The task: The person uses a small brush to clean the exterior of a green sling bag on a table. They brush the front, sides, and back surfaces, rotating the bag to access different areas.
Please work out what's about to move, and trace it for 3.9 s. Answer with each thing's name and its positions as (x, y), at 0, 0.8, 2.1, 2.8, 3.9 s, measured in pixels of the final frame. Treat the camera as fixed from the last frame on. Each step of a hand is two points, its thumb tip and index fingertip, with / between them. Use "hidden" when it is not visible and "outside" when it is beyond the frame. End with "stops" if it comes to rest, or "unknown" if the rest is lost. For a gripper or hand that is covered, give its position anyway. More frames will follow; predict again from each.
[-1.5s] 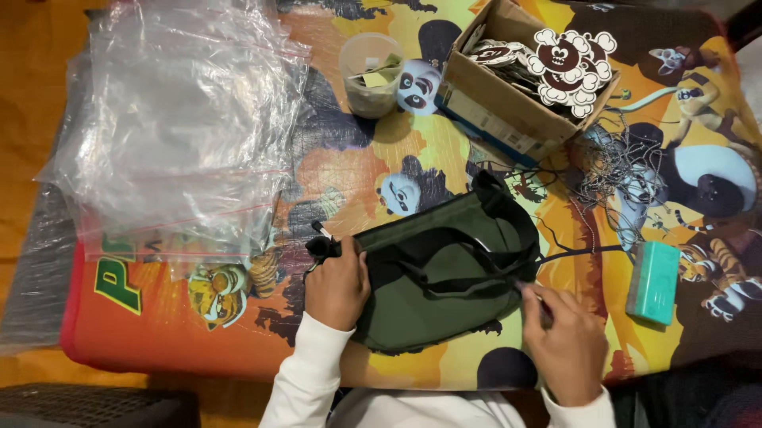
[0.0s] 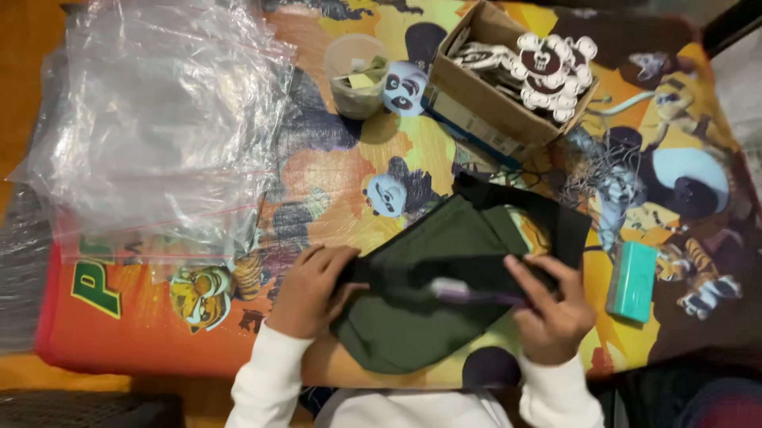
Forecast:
green sling bag with black strap: (431, 285) (431, 283) (464, 278) (421, 266) (406, 231)
purple toothbrush: (488, 296) (492, 265) (474, 247) (491, 255) (531, 245)
left hand: (361, 282)/(357, 250) (345, 271)/(360, 255) (382, 278)/(391, 268) (340, 275)/(347, 246) (247, 223)/(281, 220)
right hand: (538, 300)/(513, 260) (518, 303)/(502, 271) (511, 279)/(489, 253) (526, 284)/(517, 282) (557, 280)/(552, 255)

